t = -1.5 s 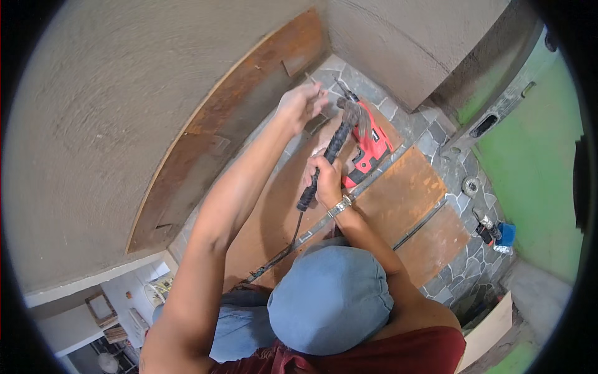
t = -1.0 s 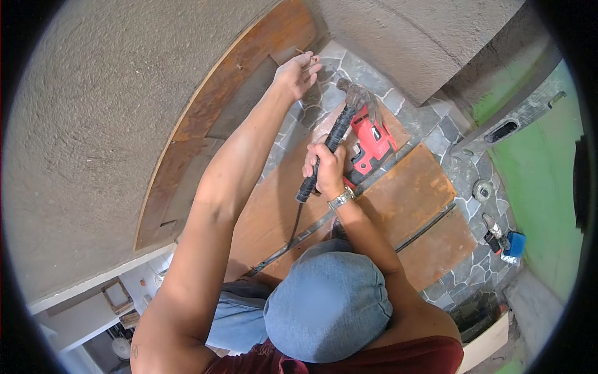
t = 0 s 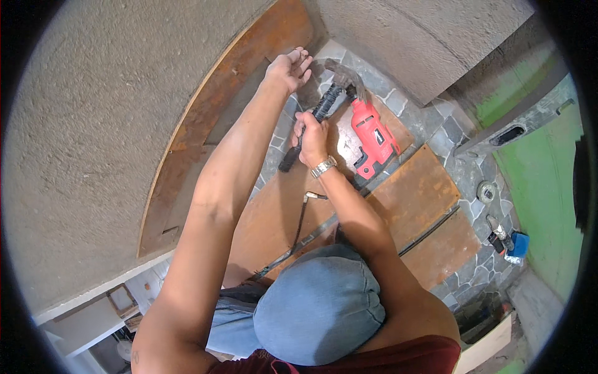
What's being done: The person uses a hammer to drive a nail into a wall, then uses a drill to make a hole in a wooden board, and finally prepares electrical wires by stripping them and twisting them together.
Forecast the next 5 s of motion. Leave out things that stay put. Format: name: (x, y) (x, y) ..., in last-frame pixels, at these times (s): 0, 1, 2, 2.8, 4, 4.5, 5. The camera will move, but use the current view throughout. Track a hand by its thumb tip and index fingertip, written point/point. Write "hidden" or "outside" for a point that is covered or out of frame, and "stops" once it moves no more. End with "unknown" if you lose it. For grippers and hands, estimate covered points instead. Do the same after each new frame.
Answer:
claw hammer with black handle: (323, 108) (306, 105) (297, 100) (296, 98) (322, 113) (302, 89) (309, 184)
left hand: (297, 52)/(302, 49) (282, 55)/(292, 71) (259, 88)/(267, 80) (256, 90)/(262, 83) (257, 89)/(263, 84) (264, 88)/(270, 79) (235, 168)/(236, 163)
right hand: (299, 114)/(301, 124) (277, 101)/(271, 108) (275, 101)/(275, 110) (273, 103)/(275, 113) (293, 100)/(289, 111) (280, 95)/(280, 105) (300, 208)/(308, 214)

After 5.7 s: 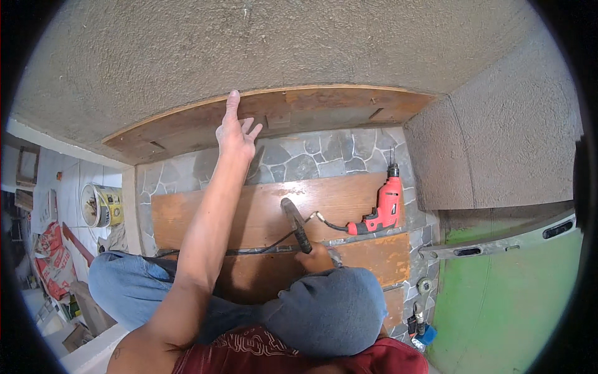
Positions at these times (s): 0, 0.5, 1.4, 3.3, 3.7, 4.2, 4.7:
claw hammer with black handle: (298, 227) (290, 223) (196, 235) (157, 183) (160, 188) stops
black drill power cord: (271, 247) (271, 247) (271, 247) (271, 247) (271, 247) (271, 247) (183, 245)
left hand: (237, 92)/(232, 114) (269, 126)/(269, 127) (182, 209)/(187, 201) (161, 201)/(159, 194) (150, 196)/(150, 193) (197, 259)/(197, 245) (148, 259)/(146, 254)
right hand: (298, 255)/(300, 250) (300, 249)/(306, 241) (259, 240)/(255, 227) (188, 194)/(193, 190) (294, 212)/(303, 201) (405, 238)/(418, 228) (390, 191)/(408, 173)

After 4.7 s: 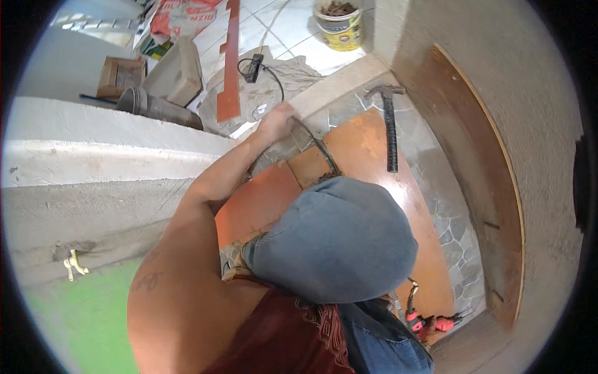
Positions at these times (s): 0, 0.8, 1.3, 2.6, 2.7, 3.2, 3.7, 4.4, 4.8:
red electric drill: (432, 324) (431, 323) (441, 326) (439, 336) (439, 340) (436, 339) (434, 330) (440, 320) (433, 322)
black drill power cord: (322, 150) (341, 136) (355, 203) (432, 302) (430, 307) (436, 306) (439, 288) (426, 274) (427, 277)
strip of white tape: (414, 286) (414, 286) (414, 286) (409, 293) (406, 297) (415, 296) (420, 276) (410, 260) (413, 262)
left hand: (292, 123)/(294, 118) (285, 21)/(281, 23) (347, 75)/(345, 66) (430, 297)/(419, 292) (425, 300)/(414, 296) (429, 303)/(422, 298) (432, 283)/(427, 280) (421, 269)/(420, 268) (425, 275)/(423, 275)
right hand: (438, 316)/(453, 323) (433, 316)/(444, 326) (429, 324)/(436, 337) (433, 329)/(438, 336) (436, 332)/(440, 337) (434, 331)/(438, 337) (433, 320)/(436, 331) (434, 309)/(442, 315) (421, 282)/(423, 278)

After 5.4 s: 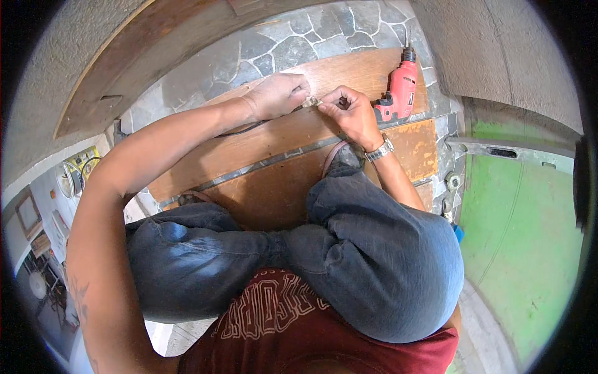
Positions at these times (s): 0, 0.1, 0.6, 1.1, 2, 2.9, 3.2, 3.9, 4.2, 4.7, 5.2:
black drill power cord: (307, 103) (307, 101) (312, 103) (310, 108) (236, 124) (179, 152) (167, 151) (124, 177) (139, 153) (181, 146) (236, 130)
black power strip: hidden hidden hidden hidden hidden (111, 178) (113, 181) (118, 189) (112, 179) (104, 185) (95, 197)
strip of white tape: (312, 102) (311, 100) (316, 105) (312, 109) (318, 116) hidden hidden hidden hidden hidden (309, 114)
left hand: (307, 95)/(303, 97) (306, 95)/(302, 99) (306, 107)/(309, 105) (306, 112)/(307, 107) (143, 113)/(155, 113) (115, 189)/(119, 181) (114, 196)/(120, 184) (111, 198)/(121, 187) (107, 214)/(111, 200) (104, 201)/(100, 198) (102, 201)/(104, 204)
right hand: (322, 108)/(325, 106) (322, 108)/(324, 106) (359, 96)/(352, 88) (321, 113)/(319, 109) (335, 109)/(336, 108) (107, 182)/(103, 177) (110, 187)/(108, 184) (102, 197)/(103, 195) (103, 196)/(102, 190) (128, 177)/(127, 171) (391, 104)/(388, 99)

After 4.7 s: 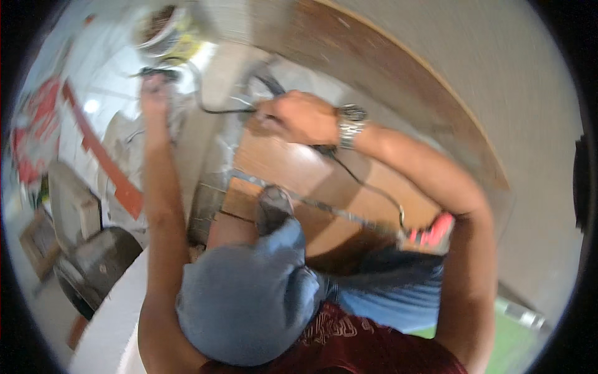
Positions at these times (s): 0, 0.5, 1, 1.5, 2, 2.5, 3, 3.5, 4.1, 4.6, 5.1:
black drill power cord: (332, 156) (362, 181) (390, 198) (402, 207) (403, 211) (405, 208) (403, 208) (404, 204) (401, 210) stops
black power strip: (159, 74) (127, 70) (153, 73) (194, 80) stops
strip of white tape: hidden (399, 208) (403, 208) (412, 216) (412, 218) (413, 216) (412, 218) (412, 214) (409, 220) (412, 218) (405, 219)
left hand: (143, 89)/(142, 81) (130, 83)/(126, 87) (398, 201)/(405, 191) (402, 206)/(400, 208) (401, 213)/(401, 207) (405, 207)/(399, 206) (406, 216)/(406, 212) (405, 210)/(403, 207) (399, 215)/(399, 211) (402, 212)/(403, 210) (402, 218)/(397, 213)
right hand: (262, 121)/(260, 113) (437, 234)/(437, 230) (396, 212)/(399, 209) (409, 216)/(405, 212) (408, 216)/(406, 214) (410, 220)/(408, 214) (409, 211)/(405, 213) (396, 231)/(393, 219) (403, 224)/(397, 224) (415, 219)/(415, 213) (392, 223)/(388, 216)

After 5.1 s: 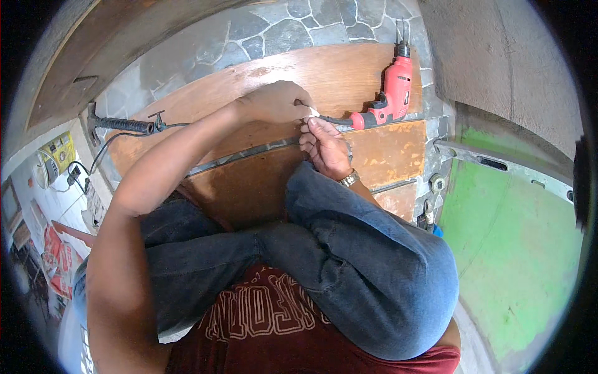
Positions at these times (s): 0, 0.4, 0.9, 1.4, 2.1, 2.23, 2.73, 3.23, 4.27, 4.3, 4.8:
black drill power cord: (301, 103) (300, 105) (304, 112) (305, 107) (311, 104) (311, 107) (321, 110) (316, 105) (300, 96) (298, 96) (308, 84)
strip of white tape: (312, 113) (312, 117) (314, 113) (312, 113) (325, 107) (320, 101) (324, 109) (327, 103) (316, 88) (314, 88) (315, 72)
left hand: (310, 115)/(308, 110) (308, 114)/(311, 112) (306, 113)/(316, 107) (305, 113)/(301, 111) (316, 111)/(323, 105) (315, 109)/(323, 104) (313, 113)/(312, 115) (311, 107)/(311, 97) (316, 80)/(316, 80) (317, 81)/(318, 80) (297, 101)/(304, 95)
right hand: (313, 125)/(307, 119) (311, 125)/(304, 127) (324, 96)/(322, 98) (309, 125)/(303, 121) (333, 82)/(332, 81) (331, 78)/(332, 71) (317, 119)/(307, 114) (341, 88)/(343, 87) (323, 104)/(327, 102) (324, 104)/(328, 101) (326, 93)/(328, 90)

